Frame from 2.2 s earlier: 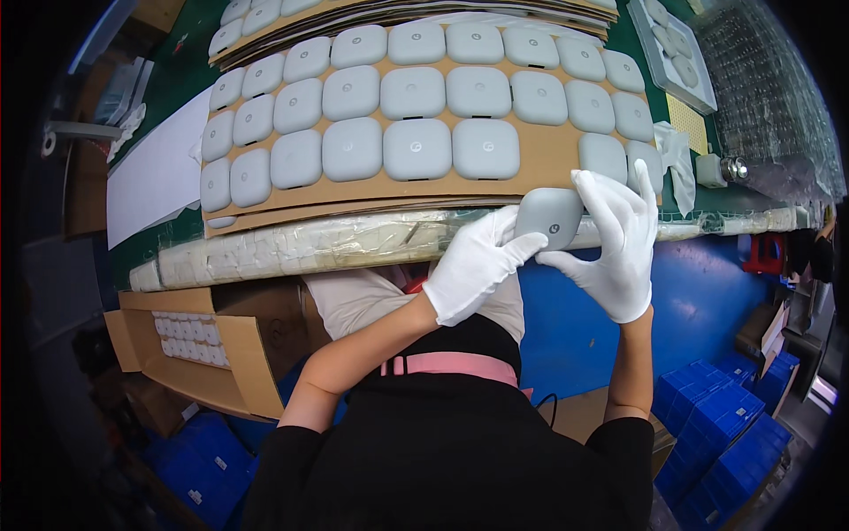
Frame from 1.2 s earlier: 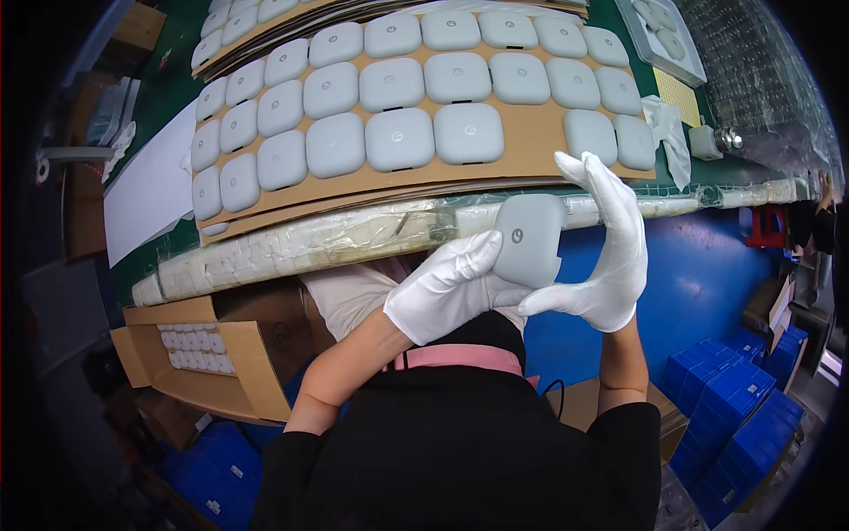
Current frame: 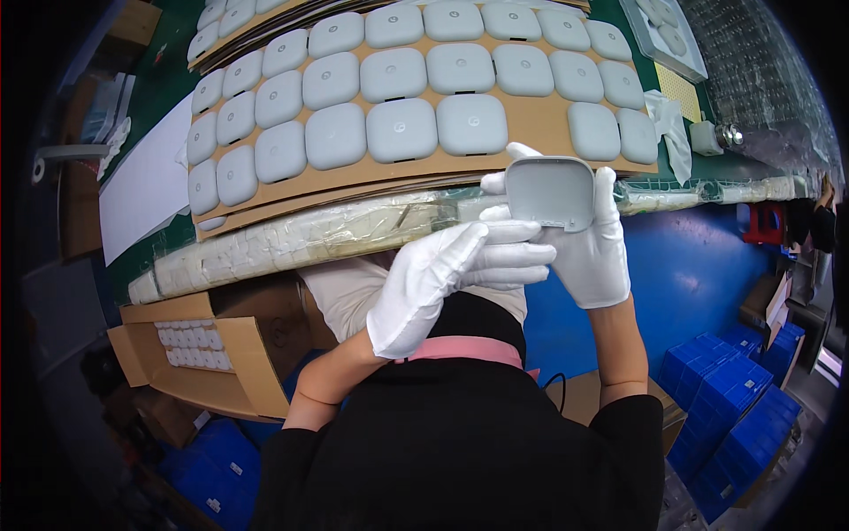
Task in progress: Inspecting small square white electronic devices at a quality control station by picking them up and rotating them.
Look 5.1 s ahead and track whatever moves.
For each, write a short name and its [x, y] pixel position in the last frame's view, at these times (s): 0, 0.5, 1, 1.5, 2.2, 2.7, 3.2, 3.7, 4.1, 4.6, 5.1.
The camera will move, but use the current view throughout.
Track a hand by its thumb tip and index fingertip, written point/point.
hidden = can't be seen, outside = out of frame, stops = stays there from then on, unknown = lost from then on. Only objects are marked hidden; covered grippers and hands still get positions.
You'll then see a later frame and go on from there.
white rounded square device shell: [549, 194] [548, 181] [492, 226] [541, 136] [529, 130] stops
white rounded square device shell: [472, 125] [472, 125] [472, 125] [472, 125] [472, 125] [464, 169] [481, 197] [483, 215] stops
left hand: [478, 224]/[527, 232] [451, 226]/[496, 266] [492, 236]/[494, 237] [469, 216]/[500, 198] [431, 212]/[463, 199] [448, 224]/[454, 195] [451, 243]/[441, 222] [443, 248]/[442, 208] [433, 234]/[475, 224] [461, 251]/[461, 237] [453, 251]/[465, 248]
right hand: [613, 163]/[511, 151] [618, 149]/[518, 136] [492, 262]/[482, 181] [549, 173]/[532, 97] [498, 154]/[479, 96] [468, 176]/[448, 141] [460, 225]/[464, 151] [447, 270]/[467, 148] [458, 310]/[471, 163] [444, 313]/[445, 175] [461, 284]/[455, 158]

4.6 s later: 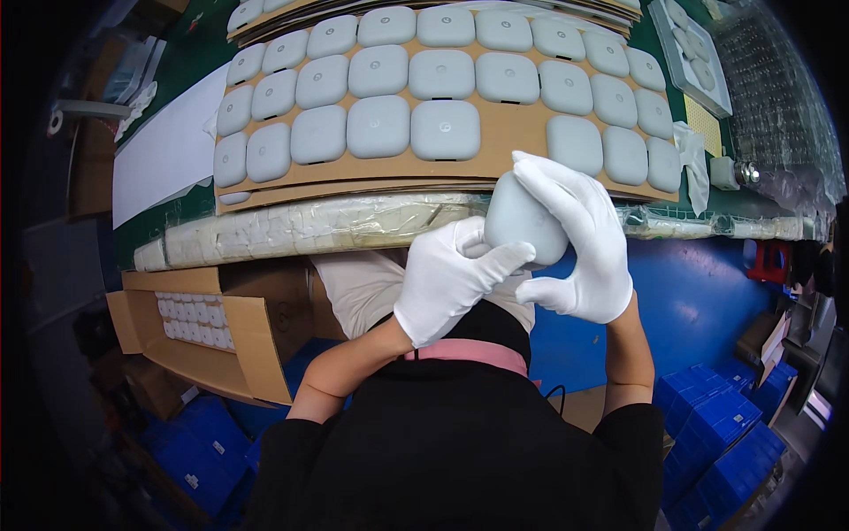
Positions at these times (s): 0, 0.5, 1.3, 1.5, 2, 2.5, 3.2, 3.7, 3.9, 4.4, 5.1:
white rounded square device shell: [527, 219] [536, 221] [542, 185] [515, 200] [513, 158] [498, 141] stops
white rounded square device shell: [444, 129] [444, 129] [444, 129] [444, 129] [444, 129] [444, 129] [441, 170] [444, 176] [457, 187] [465, 217] [460, 207]
left hand: [519, 245]/[514, 233] [517, 243]/[522, 244] [457, 206]/[504, 241] [464, 209]/[502, 237] [463, 205]/[492, 212] [391, 209]/[435, 203] [365, 214]/[407, 202] [408, 213]/[419, 196] [425, 243]/[414, 209] [423, 246]/[422, 215] [398, 230]/[441, 228]
right hand: [501, 302]/[520, 172] [530, 273]/[528, 157] [601, 148]/[510, 152] [578, 188]/[509, 176] [516, 201]/[504, 129] [507, 169]/[498, 115] [432, 172]/[415, 150] [441, 187]/[416, 156] [448, 197]/[419, 152] [466, 215]/[445, 172] [472, 195]/[465, 148]

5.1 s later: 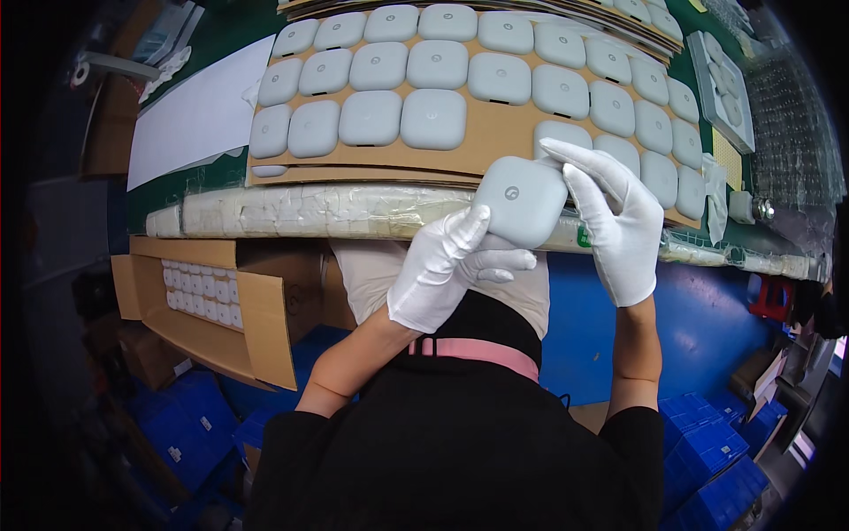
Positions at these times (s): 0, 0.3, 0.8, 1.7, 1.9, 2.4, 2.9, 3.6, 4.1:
white rounded square device shell: [520, 202] [519, 203] [558, 185] [560, 159] [525, 161] [483, 141] [466, 143] stops
white rounded square device shell: [434, 118] [434, 118] [434, 118] [434, 118] [434, 118] [434, 118] [434, 118] [430, 136] [422, 167]
left hand: [481, 211]/[513, 217] [500, 231]/[500, 220] [477, 218]/[513, 230] [443, 199]/[497, 215] [430, 200]/[487, 212] [371, 207]/[424, 209] [350, 211]/[390, 198] [364, 203]/[389, 192] [376, 207]/[380, 190]
right hand: [556, 189]/[553, 144] [504, 262]/[524, 139] [592, 189]/[530, 146] [619, 139]/[532, 128] [515, 196]/[514, 118] [490, 174]/[467, 105] [434, 149]/[412, 88] [416, 135]/[397, 105] [411, 173]/[382, 138]

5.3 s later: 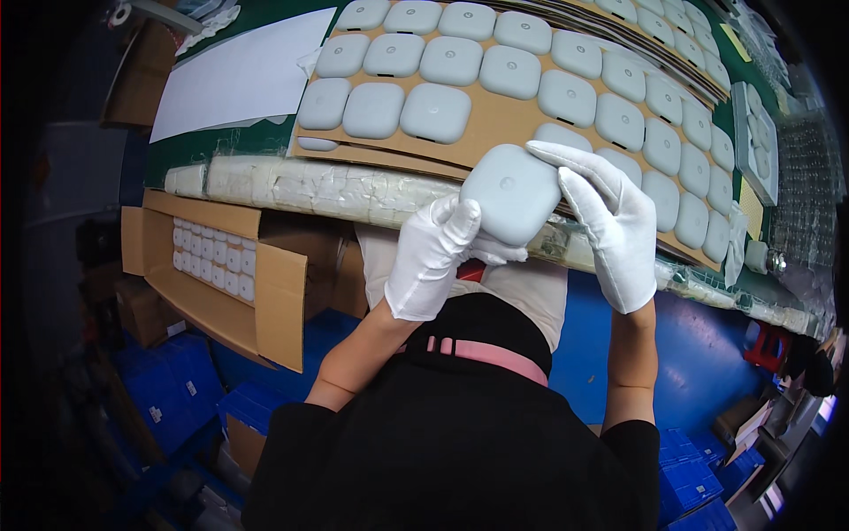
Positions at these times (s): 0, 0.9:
white rounded square device shell: [511, 194] [505, 210]
left hand: [479, 203]/[492, 212] [509, 247]/[505, 261]
right hand: [562, 178]/[539, 151] [576, 164]/[473, 172]

